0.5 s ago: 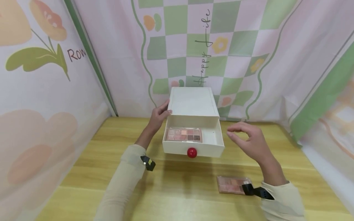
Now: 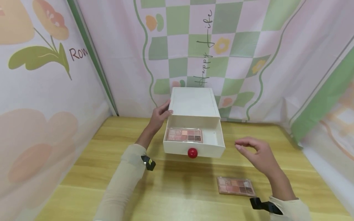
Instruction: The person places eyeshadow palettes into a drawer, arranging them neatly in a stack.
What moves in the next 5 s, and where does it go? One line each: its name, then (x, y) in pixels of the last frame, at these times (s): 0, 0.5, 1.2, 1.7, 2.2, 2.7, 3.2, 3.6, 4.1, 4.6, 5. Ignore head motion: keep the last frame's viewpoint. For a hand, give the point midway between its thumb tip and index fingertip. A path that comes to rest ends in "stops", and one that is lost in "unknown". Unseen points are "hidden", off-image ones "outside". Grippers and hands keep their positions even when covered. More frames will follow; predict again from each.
pink eyeshadow palette: (236, 187) (236, 187) (236, 187) (236, 187) (236, 186) (236, 187) (237, 187) (237, 185) (239, 181) (242, 172) (246, 163)
right hand: (243, 145) (242, 158) (251, 174) (253, 184) (251, 187) (251, 189) (251, 189) (251, 188) (255, 183) (259, 174) (264, 166)

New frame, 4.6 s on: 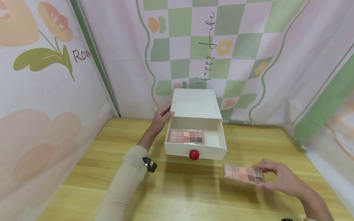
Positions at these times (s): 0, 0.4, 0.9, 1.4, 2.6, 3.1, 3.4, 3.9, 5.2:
pink eyeshadow palette: (244, 174) (248, 166) (252, 157) (251, 143) (212, 130) (195, 132) (190, 132) (186, 134) (183, 133)
right hand: (261, 177) (267, 168) (271, 160) (272, 146) (230, 132) (213, 134) (208, 134) (203, 136) (218, 136)

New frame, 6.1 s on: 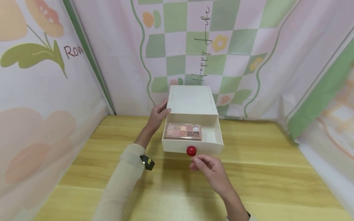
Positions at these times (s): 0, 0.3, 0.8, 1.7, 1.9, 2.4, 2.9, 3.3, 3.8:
white drawer with red knob: (192, 138) (192, 138) (192, 138) (193, 137) (193, 136) (193, 132) (193, 129) (193, 125) (193, 122)
right hand: (200, 160) (195, 158) (193, 153) (193, 150) (193, 149) (194, 143) (195, 137) (194, 131) (194, 126)

